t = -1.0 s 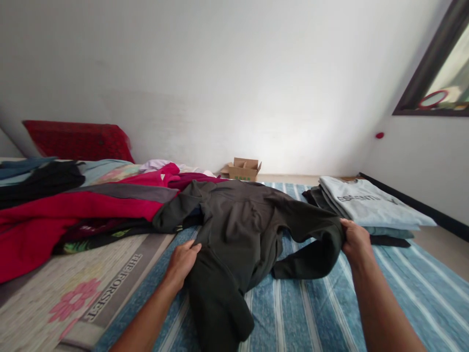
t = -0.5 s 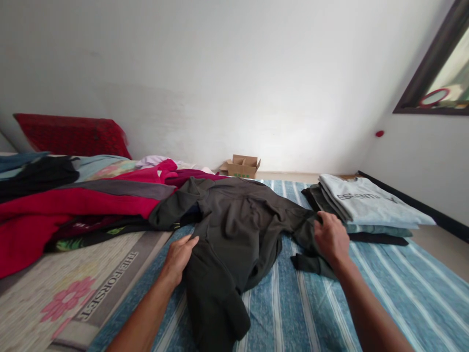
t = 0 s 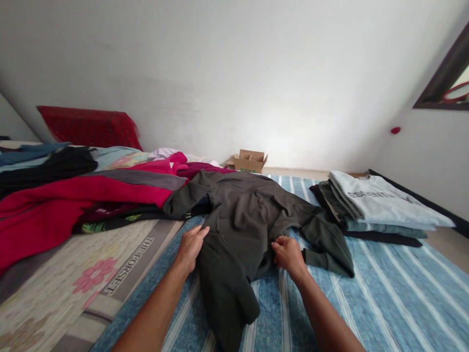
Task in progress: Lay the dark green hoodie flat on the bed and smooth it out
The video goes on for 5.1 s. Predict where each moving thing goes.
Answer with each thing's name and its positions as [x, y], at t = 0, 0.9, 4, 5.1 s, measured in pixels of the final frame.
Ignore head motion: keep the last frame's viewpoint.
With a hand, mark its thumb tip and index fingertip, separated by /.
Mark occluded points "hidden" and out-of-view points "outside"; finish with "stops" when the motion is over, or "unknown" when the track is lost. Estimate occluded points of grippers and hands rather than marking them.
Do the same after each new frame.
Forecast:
dark green hoodie: [240, 227] [254, 230] [246, 264] [248, 264]
right hand: [269, 243]/[275, 251] [323, 238]/[321, 239] outside/[334, 341] outside

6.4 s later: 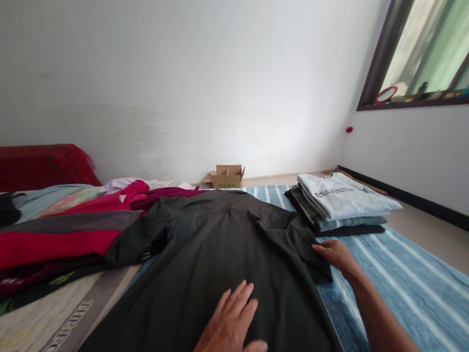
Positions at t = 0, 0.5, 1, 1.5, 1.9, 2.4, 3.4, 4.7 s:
dark green hoodie: [227, 262] [232, 254] [230, 231] [232, 226] [230, 227] [230, 228] [247, 233] [246, 249]
left hand: [262, 331]/[260, 293] [263, 226]/[263, 228] [283, 214]/[289, 206] [287, 198]/[284, 195] [281, 193]/[281, 194] [279, 204]/[281, 199] [257, 190]/[258, 189] [280, 219]/[273, 211]
right hand: [314, 245]/[319, 254] [314, 236]/[317, 240] [311, 237]/[310, 235] [314, 237]/[310, 230] [330, 229]/[330, 221] [324, 232]/[324, 228] [317, 235]/[316, 232] [328, 228]/[328, 223]

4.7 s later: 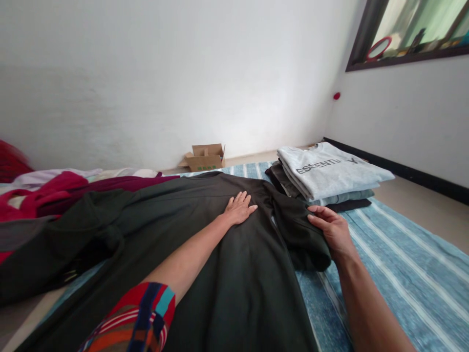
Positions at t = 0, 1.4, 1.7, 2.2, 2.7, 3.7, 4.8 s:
dark green hoodie: [213, 249] [188, 272] [188, 276] [178, 285] [180, 286] [181, 291] [206, 259]
left hand: [256, 206]/[250, 197] [251, 251]/[249, 234] [254, 262]/[251, 242] [265, 296]/[256, 260] [262, 309]/[256, 274] outside/[262, 299] [225, 207]/[216, 199]
right hand: [308, 216]/[310, 209] [291, 300]/[303, 316] [301, 316]/[308, 330] outside outside/[310, 344] outside/[320, 329] [246, 342]/[253, 304]

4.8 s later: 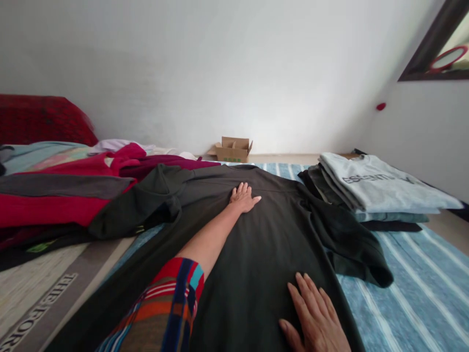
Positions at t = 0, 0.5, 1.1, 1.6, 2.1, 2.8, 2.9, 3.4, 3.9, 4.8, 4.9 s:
dark green hoodie: [242, 240] [241, 241] [245, 236] [241, 242] [232, 265] [228, 279] [230, 275] [224, 280] [224, 290] [227, 282] [227, 286]
left hand: [260, 197]/[250, 189] [259, 192]/[249, 185] [261, 186]/[251, 177] [264, 194]/[257, 189] [271, 248]/[261, 225] unknown
right hand: [282, 320]/[288, 289] [283, 320]/[288, 290] [283, 319]/[286, 288] [287, 318]/[291, 288] [290, 322]/[292, 290] outside outside outside outside outside outside

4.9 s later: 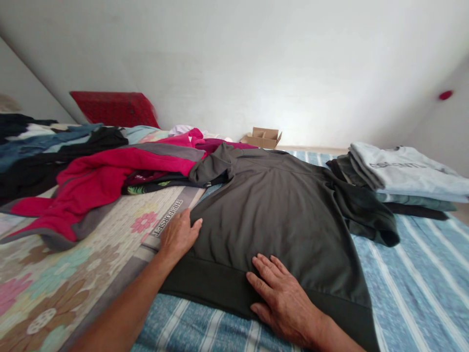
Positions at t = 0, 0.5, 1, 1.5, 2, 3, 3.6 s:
dark green hoodie: [266, 215] [264, 215] [264, 213] [266, 211] [265, 202] [266, 195] [271, 193]
left hand: [199, 219]/[191, 213] [186, 223]/[183, 225] [183, 222]/[181, 229] [243, 182]/[241, 184] [249, 165]/[251, 166] [255, 149]/[258, 148] [281, 167]/[278, 161]
right hand: [256, 309]/[246, 277] [217, 308]/[218, 293] [218, 303]/[217, 297] unknown

